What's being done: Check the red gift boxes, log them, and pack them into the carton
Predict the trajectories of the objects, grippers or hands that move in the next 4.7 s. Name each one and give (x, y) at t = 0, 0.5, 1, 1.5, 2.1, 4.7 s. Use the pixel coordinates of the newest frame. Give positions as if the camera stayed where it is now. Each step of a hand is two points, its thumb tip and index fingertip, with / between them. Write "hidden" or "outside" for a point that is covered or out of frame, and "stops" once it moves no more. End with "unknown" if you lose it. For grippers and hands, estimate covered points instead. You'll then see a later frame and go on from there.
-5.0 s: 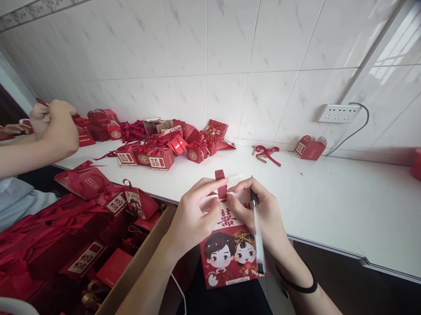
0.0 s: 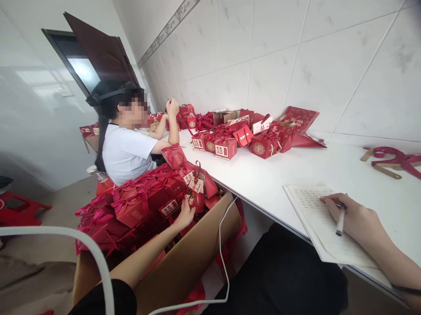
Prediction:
clear pen with black cap: (341, 220) (341, 220) (341, 220) (340, 220) (339, 220) (354, 214)
left hand: (195, 204)/(187, 194) (195, 198)/(188, 190) (202, 198)/(187, 187) (200, 196)/(188, 184) (199, 196)/(188, 184) unknown
right hand: (326, 203)/(326, 202) (326, 203)/(326, 202) (326, 203)/(326, 203) (325, 202)/(326, 203) (325, 200)/(324, 201) (338, 189)/(334, 188)

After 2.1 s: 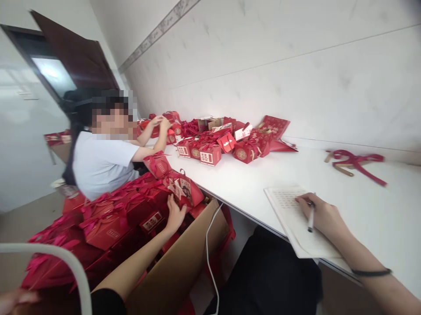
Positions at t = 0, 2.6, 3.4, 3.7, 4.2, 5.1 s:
clear pen with black cap: (311, 218) (325, 209) (335, 184) (332, 189) (333, 182) (348, 190)
right hand: (299, 201)/(298, 202) (308, 190)/(305, 189) (307, 180)/(307, 197) (304, 185)/(305, 200) (303, 182)/(310, 199) (332, 183)/(329, 183)

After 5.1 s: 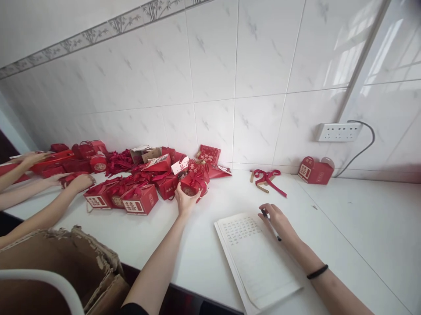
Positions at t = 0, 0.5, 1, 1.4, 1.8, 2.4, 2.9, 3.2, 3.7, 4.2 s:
red gift box with ribbon bow and gold handles: (194, 183) (251, 202) (250, 203) (251, 207) (255, 207) (245, 205) (239, 205) stops
left hand: (198, 191)/(180, 181) (248, 213)/(239, 184) (245, 203)/(239, 188) (250, 208)/(250, 201) (256, 209)/(259, 208) (243, 201)/(245, 203) (239, 199)/(241, 200) stops
right hand: (261, 212)/(259, 211) (272, 196)/(264, 196) (265, 200)/(266, 206) (265, 202)/(268, 209) (260, 206)/(262, 211) (262, 197)/(259, 200) (252, 206)/(256, 213) (251, 207)/(258, 215) (248, 213)/(258, 222) (251, 231)/(258, 242)

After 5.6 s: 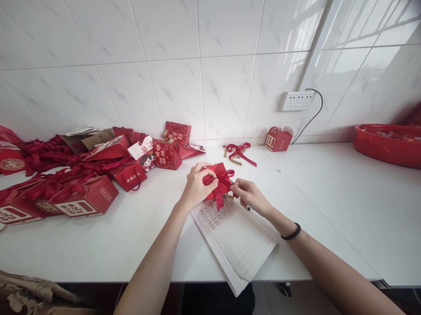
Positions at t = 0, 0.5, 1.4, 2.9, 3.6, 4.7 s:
right hand: (228, 184)/(236, 193) (228, 193)/(237, 201) (236, 177)/(237, 187) (238, 176)/(242, 189) stops

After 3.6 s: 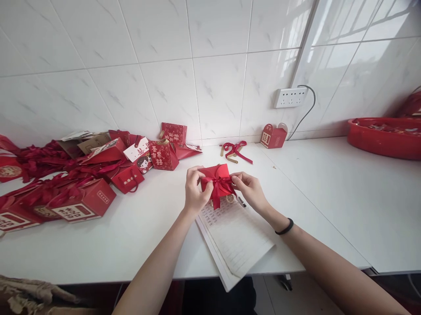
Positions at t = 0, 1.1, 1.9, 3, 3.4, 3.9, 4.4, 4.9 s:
left hand: (209, 182)/(207, 184) (209, 179)/(210, 182) (206, 180)/(204, 183) (202, 180)/(203, 175) (206, 182)/(207, 175) (216, 181)/(216, 180) (218, 187)/(218, 183) (213, 182)/(212, 175)
right hand: (233, 177)/(238, 188) (233, 176)/(240, 188) (233, 176)/(240, 189) (233, 176)/(236, 186) (234, 175)/(234, 183) (250, 166)/(244, 179) (211, 203)/(222, 217) (211, 198)/(218, 207)

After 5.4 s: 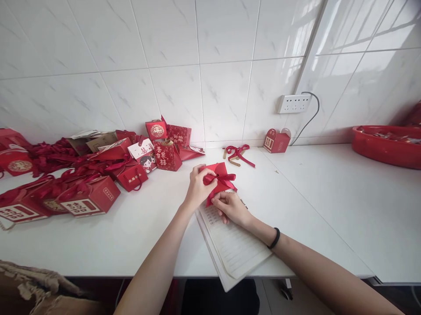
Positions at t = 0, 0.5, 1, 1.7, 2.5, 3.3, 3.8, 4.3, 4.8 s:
left hand: (214, 180)/(215, 177) (215, 181)/(216, 179) (214, 181)/(215, 179) (215, 182)/(216, 179) (210, 178)/(210, 175) (211, 175)/(207, 183) (208, 175)/(206, 181) (206, 175)/(204, 181) (204, 173)/(204, 180)
right hand: (210, 199)/(214, 207) (208, 205)/(214, 213) (230, 180)/(233, 191) (233, 178)/(236, 184) (231, 177)/(235, 183) (230, 177)/(234, 183) (235, 176)/(240, 183) stops

